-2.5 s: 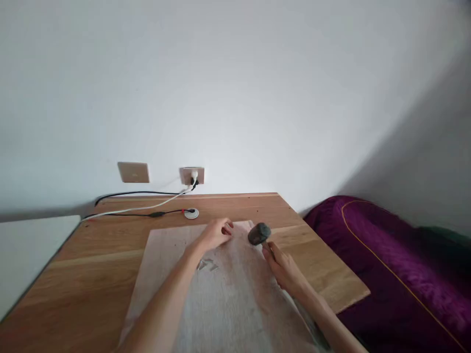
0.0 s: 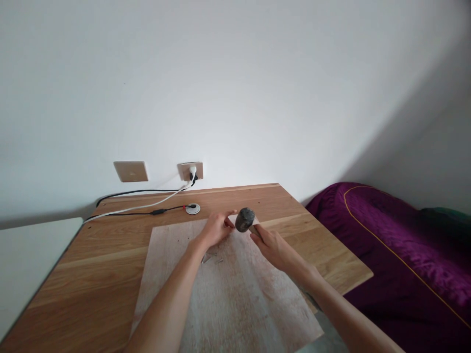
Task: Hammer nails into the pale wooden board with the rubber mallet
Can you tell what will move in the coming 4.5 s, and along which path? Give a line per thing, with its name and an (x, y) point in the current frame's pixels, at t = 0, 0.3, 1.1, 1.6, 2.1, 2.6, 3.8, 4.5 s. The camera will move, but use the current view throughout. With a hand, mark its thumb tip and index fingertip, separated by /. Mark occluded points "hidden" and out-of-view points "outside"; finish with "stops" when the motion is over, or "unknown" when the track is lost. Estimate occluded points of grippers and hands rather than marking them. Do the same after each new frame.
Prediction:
dark rubber mallet: (247, 223) (244, 225) (261, 234) (260, 237) (260, 237) (260, 237) (261, 237) (244, 223)
small metal nail: hidden hidden hidden hidden (219, 258) (225, 224) (226, 228) (222, 228)
left hand: (232, 229)/(238, 212) (231, 229)/(240, 214) (232, 230)/(239, 213) (222, 233)/(231, 228) (211, 254)/(214, 256) (226, 228)/(226, 228) (224, 230)/(225, 233) (220, 230)/(228, 216)
right hand: (252, 234)/(250, 237) (251, 236)/(250, 240) (266, 246)/(262, 246) (266, 254)/(263, 252) (266, 251)/(262, 250) (267, 251)/(261, 247) (266, 252)/(261, 249) (245, 231)/(244, 236)

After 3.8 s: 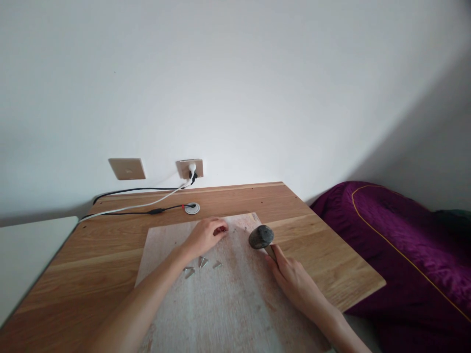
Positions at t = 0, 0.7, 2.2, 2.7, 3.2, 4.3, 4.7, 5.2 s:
dark rubber mallet: (263, 240) (246, 225) (233, 227) (246, 234) (254, 244) stops
small metal nail: (217, 265) (217, 265) (217, 265) (217, 265) hidden (215, 227) stops
left hand: (224, 232)/(226, 235) (220, 232)/(229, 217) (219, 233)/(230, 216) (221, 234)/(228, 215) (221, 263)/(228, 252) (208, 231)/(211, 235) (208, 232)/(213, 237) (215, 232)/(216, 236)
right hand: (269, 256)/(264, 253) (246, 234)/(246, 239) (235, 234)/(234, 237) (249, 244)/(246, 246) (258, 256)/(252, 254) (256, 255)/(254, 259) stops

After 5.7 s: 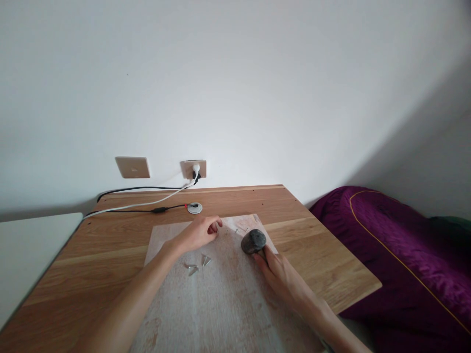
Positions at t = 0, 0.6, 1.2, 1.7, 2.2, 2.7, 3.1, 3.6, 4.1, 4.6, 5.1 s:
dark rubber mallet: (255, 245) (231, 223) (226, 230) (229, 226) (235, 218) (227, 222) (230, 219) (225, 229) (241, 242) stops
left hand: (215, 234)/(221, 230) (217, 236)/(223, 224) (214, 234)/(223, 225) (215, 234)/(223, 226) (216, 236)/(225, 221) (215, 234)/(223, 226) (216, 235)/(223, 224) (216, 234)/(223, 219) (216, 236)/(223, 217) (209, 254)/(217, 241) (211, 263)/(219, 259)
right hand: (259, 253)/(256, 257) (233, 232)/(233, 237) (230, 235)/(231, 242) (230, 233)/(231, 240) (234, 229)/(234, 236) (230, 230)/(231, 238) (231, 229)/(231, 237) (230, 233)/(230, 240) (245, 251)/(243, 256) stops

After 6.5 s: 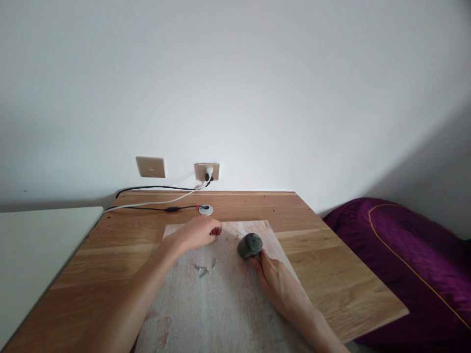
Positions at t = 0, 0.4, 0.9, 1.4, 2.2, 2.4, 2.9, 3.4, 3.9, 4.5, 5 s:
dark rubber mallet: (252, 249) (251, 249) (252, 249) (251, 249) (232, 232) (237, 221) (231, 226) (228, 233) (227, 237) (239, 244) (242, 248)
small metal nail: (221, 229) (222, 231) (220, 233) (220, 235) (219, 235) stops
left hand: (212, 236)/(216, 240) (219, 238)/(217, 239) (217, 238)/(219, 240) (217, 240)/(222, 234) (215, 239)/(223, 223) (216, 240)/(223, 224) (216, 240)/(223, 223) (214, 239)/(223, 225) (213, 238)/(223, 220) (216, 241)/(222, 221) (215, 268)/(218, 260)
right hand: (255, 259)/(252, 260) (255, 259)/(252, 261) (256, 260)/(253, 263) (255, 259)/(254, 267) (233, 239)/(236, 249) (235, 234)/(239, 244) (231, 237)/(235, 248) (230, 241)/(232, 250) (230, 243)/(232, 252) (240, 253)/(244, 263) (245, 258)/(244, 265)

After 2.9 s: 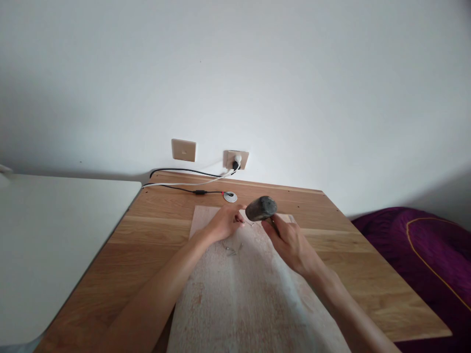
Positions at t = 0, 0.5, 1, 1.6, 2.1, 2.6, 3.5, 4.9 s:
dark rubber mallet: (263, 212) (258, 219) (256, 222) (268, 230) (269, 235) stops
small metal nail: hidden hidden hidden hidden hidden (238, 207) (237, 213) (238, 219)
left hand: (241, 224)/(250, 210) (241, 223)/(250, 212) (239, 222)/(251, 206) (242, 225)/(249, 208) (241, 249)/(245, 242) (232, 217)/(236, 218) (233, 221)/(235, 222) (237, 224)/(238, 225)
right hand: (263, 222)/(265, 233) (260, 226)/(260, 235) (260, 228)/(261, 238) (269, 239)/(271, 249) (272, 244)/(270, 252) stops

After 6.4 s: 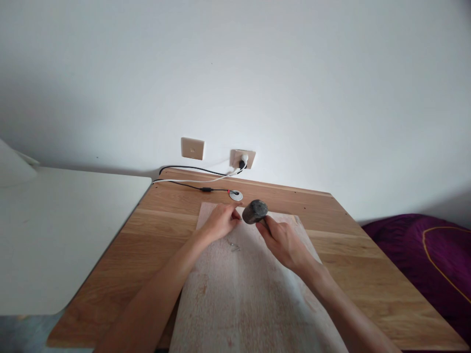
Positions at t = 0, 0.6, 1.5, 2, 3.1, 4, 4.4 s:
dark rubber mallet: (257, 215) (253, 216) (265, 227) (267, 233) stops
small metal nail: (230, 242) (230, 242) (230, 242) (230, 244) (230, 217) stops
left hand: (237, 221)/(245, 206) (236, 221)/(245, 206) (237, 222)/(245, 207) (230, 245)/(232, 245) (230, 217)/(232, 219) stops
right hand: (258, 223)/(257, 230) (257, 224)/(256, 230) (267, 235)/(268, 245) (270, 242)/(270, 252) (270, 242)/(268, 250) stops

